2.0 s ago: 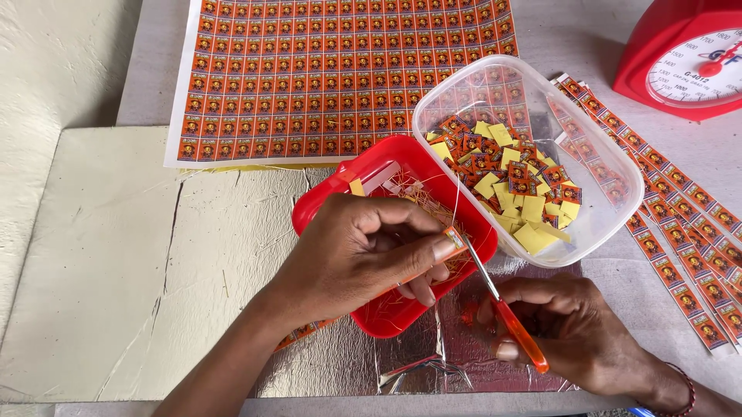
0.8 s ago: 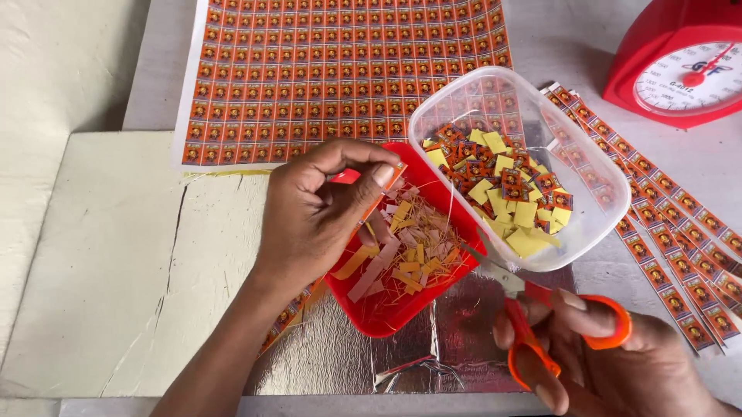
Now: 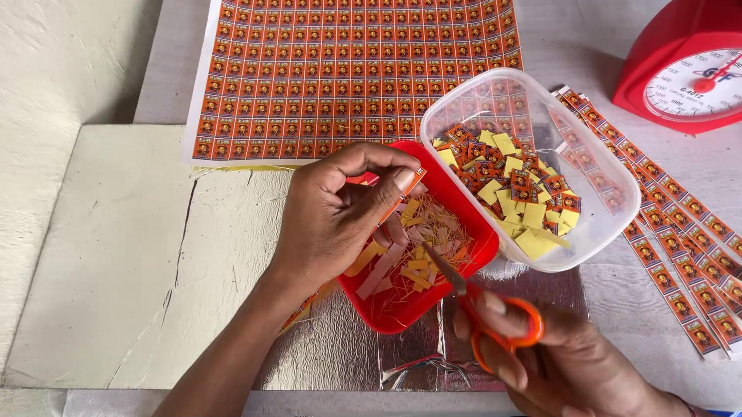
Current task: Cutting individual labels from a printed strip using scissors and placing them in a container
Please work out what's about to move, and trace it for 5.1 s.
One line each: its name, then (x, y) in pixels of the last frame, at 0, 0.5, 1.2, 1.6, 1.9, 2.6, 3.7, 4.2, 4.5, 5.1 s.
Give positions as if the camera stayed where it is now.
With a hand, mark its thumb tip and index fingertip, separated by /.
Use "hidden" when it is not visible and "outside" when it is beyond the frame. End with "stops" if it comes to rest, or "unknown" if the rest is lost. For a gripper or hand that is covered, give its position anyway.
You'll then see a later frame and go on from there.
orange-handled scissors: (471, 299) (583, 313) (604, 286) (590, 295) (588, 293) stops
strip of orange printed labels: (351, 250) (350, 267) (447, 247) (447, 252) (446, 253) (445, 253) (447, 254) stops
left hand: (406, 179)/(414, 174) (415, 184)/(434, 157) (560, 198)/(597, 180) (552, 218)/(595, 196) (557, 222)/(599, 200) (559, 222)/(599, 201) (558, 227)/(600, 203) (560, 227)/(603, 209) stops
right hand: (485, 298)/(477, 326) (598, 369)/(550, 354) (594, 332)/(570, 302) (583, 338)/(559, 312) (582, 338)/(555, 306) (566, 334)/(552, 309) (568, 335)/(558, 315) stops

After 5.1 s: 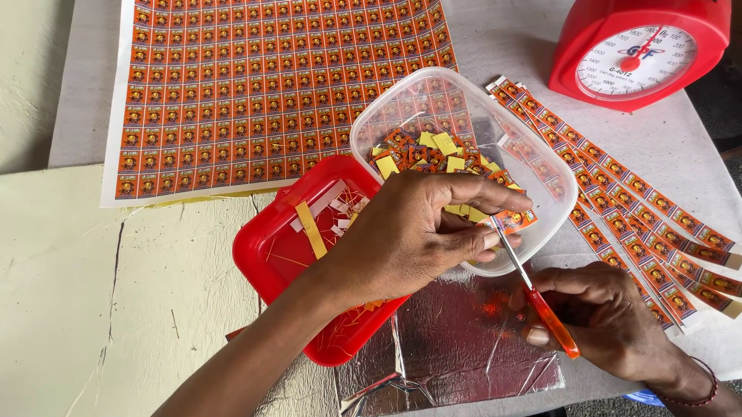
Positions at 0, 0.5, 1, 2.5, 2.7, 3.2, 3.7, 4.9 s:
orange-handled scissors: (533, 292) (533, 292) (531, 291) (533, 292) (533, 291) (539, 289) (561, 278) (459, 313)
strip of orange printed labels: (384, 278) (388, 281) (387, 281) (390, 284) (390, 284) (363, 283) (361, 279) (291, 329)
left hand: (489, 236)/(529, 212) (501, 253)/(536, 212) (503, 244)/(537, 214) (499, 252)/(541, 221) (502, 250)/(540, 220) (484, 227)/(520, 198) (489, 221)/(494, 191) (366, 287)/(369, 268)
right hand: (521, 335)/(513, 315) (524, 339)/(508, 310) (520, 334)/(506, 314) (522, 337)/(510, 316) (522, 337)/(509, 315) (528, 334)/(515, 308) (538, 318)/(531, 285) (452, 366)/(435, 322)

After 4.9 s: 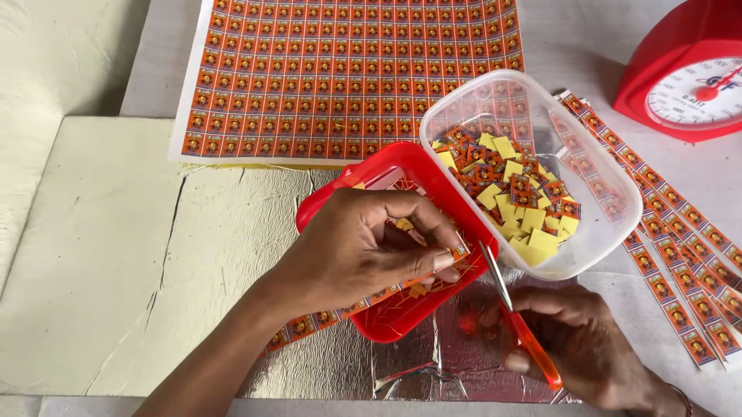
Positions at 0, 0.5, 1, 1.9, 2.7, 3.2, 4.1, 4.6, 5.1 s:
orange-handled scissors: (514, 315) (501, 309) (499, 309) (500, 308) (498, 309) (501, 312) stops
left hand: (448, 271)/(452, 254) (448, 260)/(456, 245) (445, 263)/(452, 248) (449, 260)/(457, 223) (449, 260)/(442, 245) (453, 274)/(442, 254) (455, 276)/(443, 256) (453, 287)/(446, 267) (456, 286)/(445, 266)
right hand: (502, 365)/(487, 320) (496, 357)/(470, 319) (490, 358)/(470, 324) (490, 356)/(477, 328) (486, 354)/(475, 329) (488, 358)/(477, 330) stops

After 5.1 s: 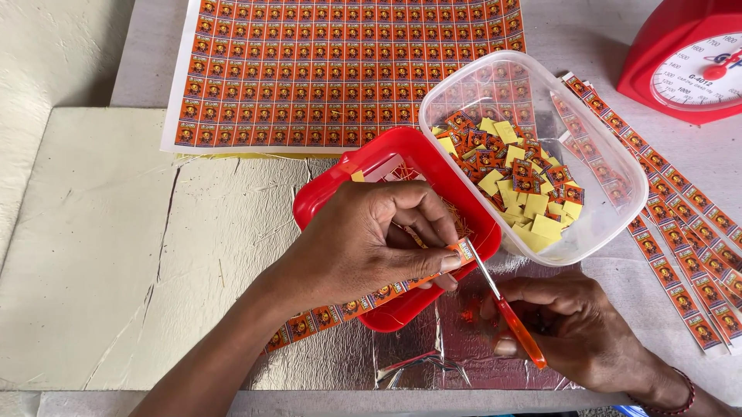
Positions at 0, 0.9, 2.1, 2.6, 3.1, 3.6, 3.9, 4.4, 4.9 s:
orange-handled scissors: (502, 302) (506, 303) (495, 294) (486, 301) (504, 294) (571, 333) (615, 281) (587, 281) (586, 278)
strip of orange printed labels: (372, 300) (375, 296) (364, 277) (399, 234) (486, 184) (462, 214) (476, 238) stops
left hand: (459, 272)/(447, 251) (458, 267)/(451, 250) (440, 221)/(436, 204) (467, 180)/(490, 122) (605, 123)/(641, 74) (548, 181)/(600, 145) (572, 208)/(612, 184) (569, 223)/(607, 193) (575, 218)/(607, 189)
right hand: (488, 349)/(477, 319) (499, 351)/(484, 323) (489, 344)/(473, 310) (480, 349)/(464, 319) (495, 344)/(476, 318) (564, 385)/(517, 335) (607, 333)/(576, 295) (572, 324)/(556, 291) (569, 320)/(554, 292)

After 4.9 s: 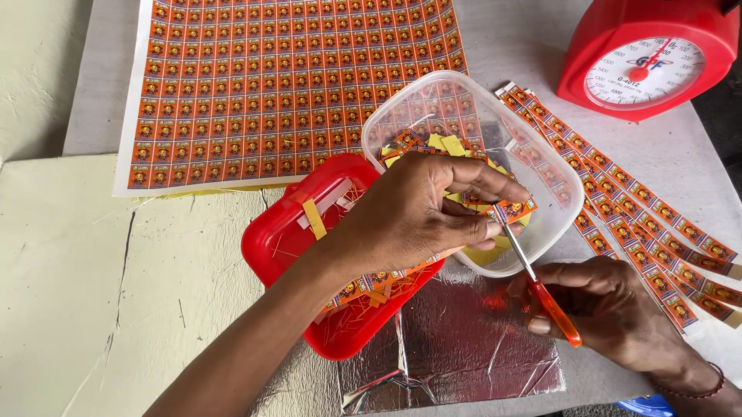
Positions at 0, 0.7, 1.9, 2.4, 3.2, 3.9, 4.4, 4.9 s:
strip of orange printed labels: (412, 265) (416, 266) (418, 269) (419, 272) (420, 272) (423, 274) stops
left hand: (502, 234)/(529, 203) (504, 231)/(531, 200) (504, 237)/(535, 203) (504, 240)/(538, 206) (503, 239)/(536, 205) (505, 242)/(540, 210) (507, 249)/(542, 215) (508, 248)/(544, 216)

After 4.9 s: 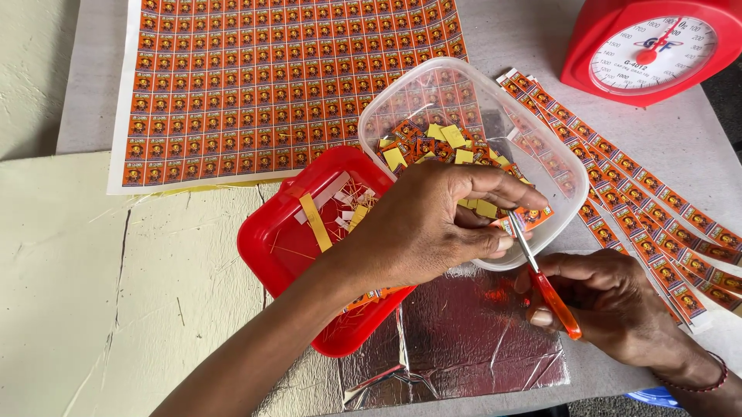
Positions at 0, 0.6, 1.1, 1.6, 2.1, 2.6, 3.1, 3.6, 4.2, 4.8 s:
strip of orange printed labels: (424, 271) (404, 273) (404, 265) (409, 264) (407, 268) (405, 268) (406, 268) (406, 268) (412, 275) (410, 275)
left hand: (510, 242)/(547, 208) (512, 226)/(524, 192) (505, 208)/(497, 199) (508, 214)/(507, 191) (507, 220)/(513, 188) (506, 220)/(511, 185) (507, 224)/(512, 185) (504, 222)/(513, 187) (514, 236)/(504, 218) (511, 234)/(503, 216)
right hand: (526, 321)/(514, 292) (534, 317)/(522, 294) (534, 314)/(520, 290) (541, 312)/(518, 286) (535, 313)/(517, 284) stops

